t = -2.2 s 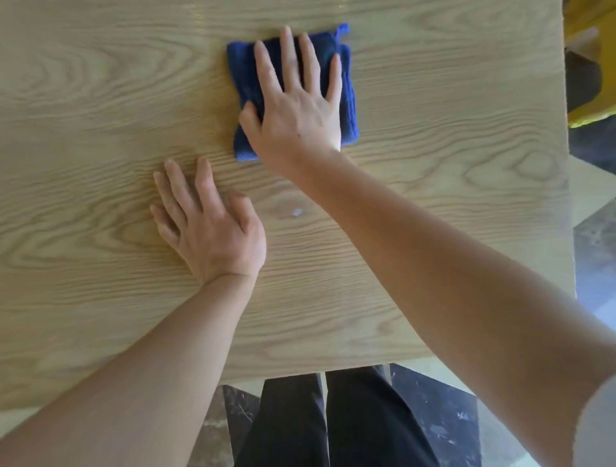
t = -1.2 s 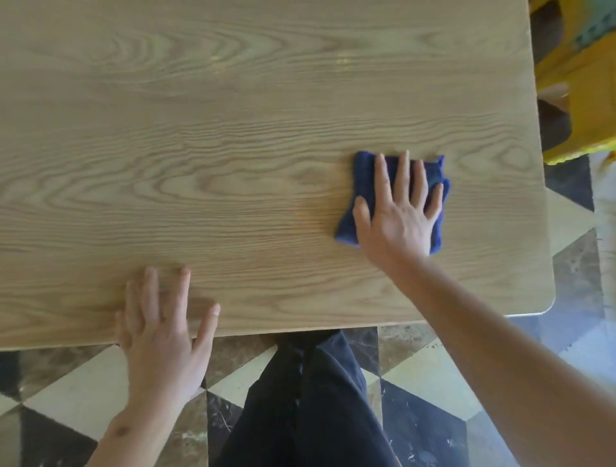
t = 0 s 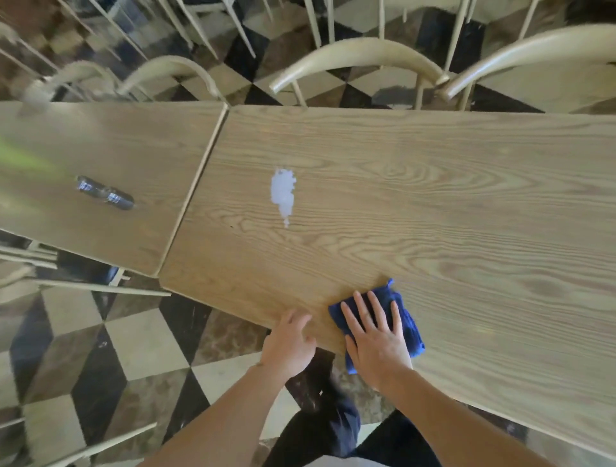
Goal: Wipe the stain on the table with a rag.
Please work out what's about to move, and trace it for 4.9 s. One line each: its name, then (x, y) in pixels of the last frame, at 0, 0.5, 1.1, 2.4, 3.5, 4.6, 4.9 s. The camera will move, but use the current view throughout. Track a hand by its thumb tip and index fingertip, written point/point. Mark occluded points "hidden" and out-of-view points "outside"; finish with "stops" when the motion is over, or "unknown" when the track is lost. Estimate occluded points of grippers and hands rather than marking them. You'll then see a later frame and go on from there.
blue rag: (377, 325) (300, 304) (285, 281) (338, 130) (313, 168) (270, 306) (262, 290)
left hand: (310, 334)/(312, 314) (246, 303)/(244, 276) (236, 242)/(238, 220) (238, 236)/(239, 210) stops
right hand: (349, 333)/(348, 302) (273, 311)/(280, 290) (262, 278)/(278, 256) (320, 123)/(336, 108) (297, 162)/(312, 148) (256, 300)/(279, 284) (251, 283)/(271, 265)

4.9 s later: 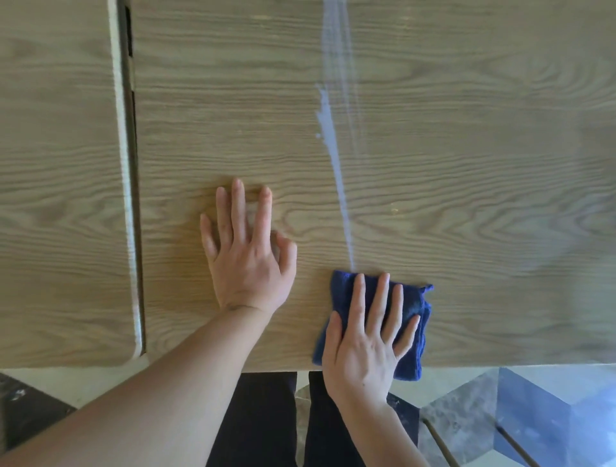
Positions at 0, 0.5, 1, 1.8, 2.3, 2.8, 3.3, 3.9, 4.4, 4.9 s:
blue rag: (373, 324) (442, 177) (397, 324) (371, 233) (435, 163) (249, 83) (461, 70) (197, 9) outside (420, 222)
left hand: (277, 236)/(259, 189) (276, 234)/(260, 190) (278, 235)/(262, 188) (274, 234)/(261, 190) (268, 237)/(259, 189) (269, 246)/(249, 200) (270, 244)/(258, 193) (274, 241)/(262, 192) (275, 240)/(264, 194) (277, 236)/(263, 192)
right hand: (338, 314)/(365, 278) (418, 155)/(458, 128) (359, 323)/(382, 283) (336, 223)/(366, 186) (402, 158)/(430, 118) (201, 89)/(214, 38) (429, 64)/(470, 34) (161, 25)/outside outside (380, 211)/(406, 167)

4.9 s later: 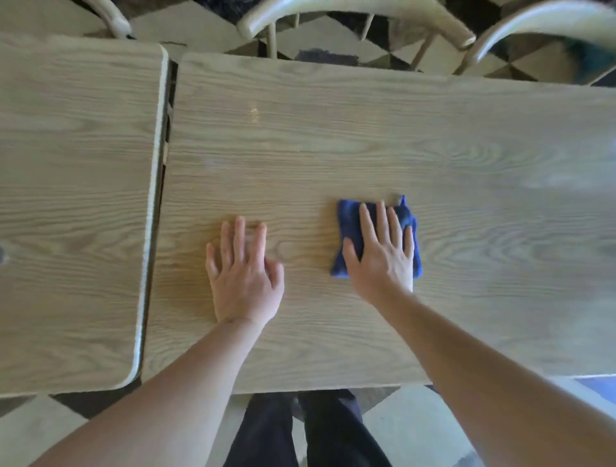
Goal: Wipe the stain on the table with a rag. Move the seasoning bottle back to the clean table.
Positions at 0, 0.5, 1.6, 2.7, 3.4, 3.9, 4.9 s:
blue rag: (377, 239) (488, 345) outside outside stops
left hand: (269, 262)/(259, 228) (380, 332)/(362, 280) outside (542, 389)/(523, 338) outside outside outside
right hand: (351, 241)/(368, 209) (460, 332)/(483, 305) outside outside (444, 465)/(441, 448) outside outside/(21, 289)

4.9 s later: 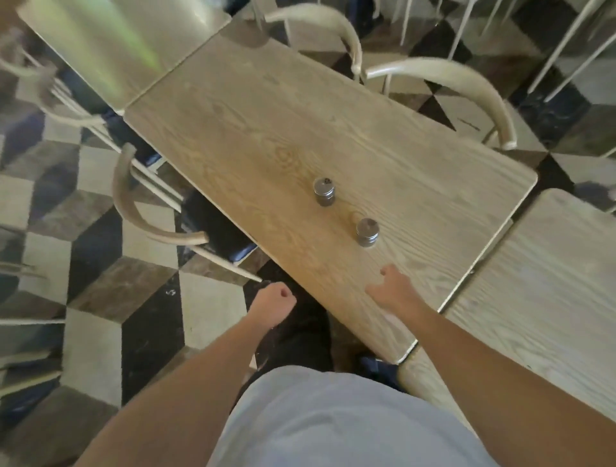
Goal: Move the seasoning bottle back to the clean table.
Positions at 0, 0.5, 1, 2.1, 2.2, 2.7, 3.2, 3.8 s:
seasoning shaker with metal lid: (367, 232) (368, 233) (382, 281) outside outside outside outside outside
seasoning shaker with perforated metal lid: (324, 191) (325, 191) (323, 200) outside outside outside outside outside
left hand: (287, 299)/(290, 305) (334, 195)/(323, 179) (330, 203)/(323, 193) outside outside outside outside outside
right hand: (366, 285)/(380, 272) (353, 228)/(382, 232) (370, 277)/(390, 281) outside outside outside outside outside

